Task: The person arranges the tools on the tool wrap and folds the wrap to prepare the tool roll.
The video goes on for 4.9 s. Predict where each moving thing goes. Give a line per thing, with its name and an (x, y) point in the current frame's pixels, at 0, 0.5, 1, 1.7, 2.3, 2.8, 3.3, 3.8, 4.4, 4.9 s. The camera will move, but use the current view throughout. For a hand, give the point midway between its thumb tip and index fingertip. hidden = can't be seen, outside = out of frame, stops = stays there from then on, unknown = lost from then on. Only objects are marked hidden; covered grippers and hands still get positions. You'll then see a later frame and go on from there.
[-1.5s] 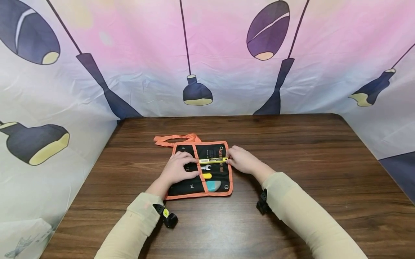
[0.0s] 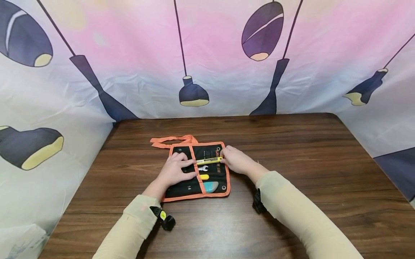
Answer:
yellow utility knife: (209, 160) (206, 162) (204, 163) (201, 163) (200, 162) stops
right hand: (216, 160) (211, 163) (206, 164) (200, 164) (196, 164) (193, 163) (193, 164) (194, 164) (194, 164) (198, 162)

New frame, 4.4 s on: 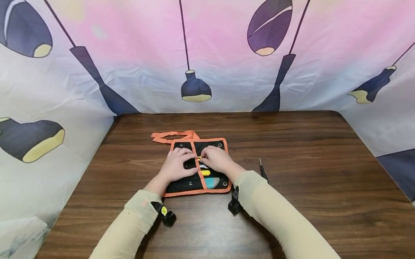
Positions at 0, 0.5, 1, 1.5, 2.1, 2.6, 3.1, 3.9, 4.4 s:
black screwdriver: (263, 170) (263, 170) (263, 170) (263, 170) (263, 170) (263, 170) (266, 182) (268, 177) (264, 171)
right hand: (195, 160) (199, 159) (214, 152) (232, 148) (247, 152) (252, 157) (255, 165) (258, 164) (262, 169)

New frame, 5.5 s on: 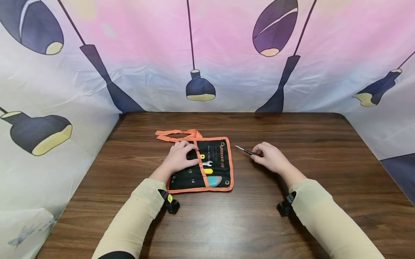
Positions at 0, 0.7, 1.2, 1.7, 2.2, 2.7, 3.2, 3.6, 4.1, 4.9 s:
black screwdriver: (249, 152) (236, 148) (226, 148) (217, 150) (209, 150) (203, 151) (206, 150) (208, 150) (207, 150) (204, 150)
right hand: (248, 155) (234, 152) (225, 150) (215, 151) (207, 151) (201, 152) (203, 150) (211, 152) (210, 150) (202, 151)

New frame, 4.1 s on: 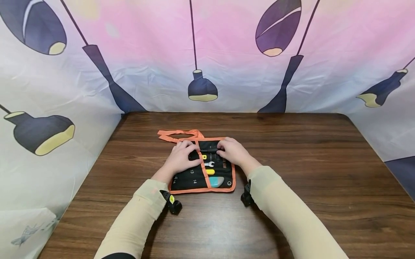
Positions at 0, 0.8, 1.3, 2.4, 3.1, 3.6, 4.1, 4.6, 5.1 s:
right hand: (212, 151) (204, 151) (202, 151) stops

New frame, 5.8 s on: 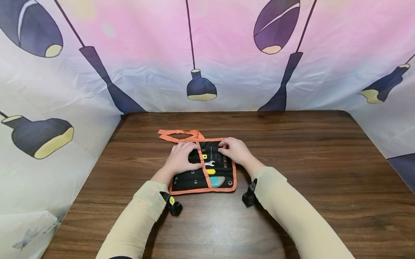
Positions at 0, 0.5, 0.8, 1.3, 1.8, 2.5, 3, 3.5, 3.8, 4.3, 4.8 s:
black tool wrap with orange trim: (204, 165) (203, 165) (205, 166) (210, 169) (211, 169) (210, 169) (210, 169) (212, 169) (212, 168) (212, 168) (212, 164)
left hand: (196, 156) (197, 157) (199, 158) (203, 160) (203, 160) (196, 170) (189, 180) (185, 190) (186, 193) (185, 189) (185, 177)
right hand: (213, 148) (220, 155) (220, 159) (225, 160) (228, 165) (227, 178) (227, 185) (227, 186) (227, 188) (228, 186) (228, 178)

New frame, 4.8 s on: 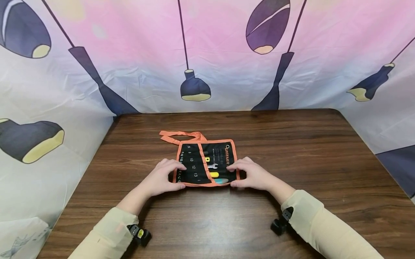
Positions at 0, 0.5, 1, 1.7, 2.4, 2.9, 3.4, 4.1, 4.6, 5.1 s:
left hand: (180, 178) (180, 169) (180, 162) (181, 161) (182, 170) (184, 174) (186, 173) (188, 171) stops
right hand: (223, 177) (223, 168) (222, 162) (215, 168) (214, 172) (213, 173) (214, 171) (215, 168) (215, 168) (211, 170)

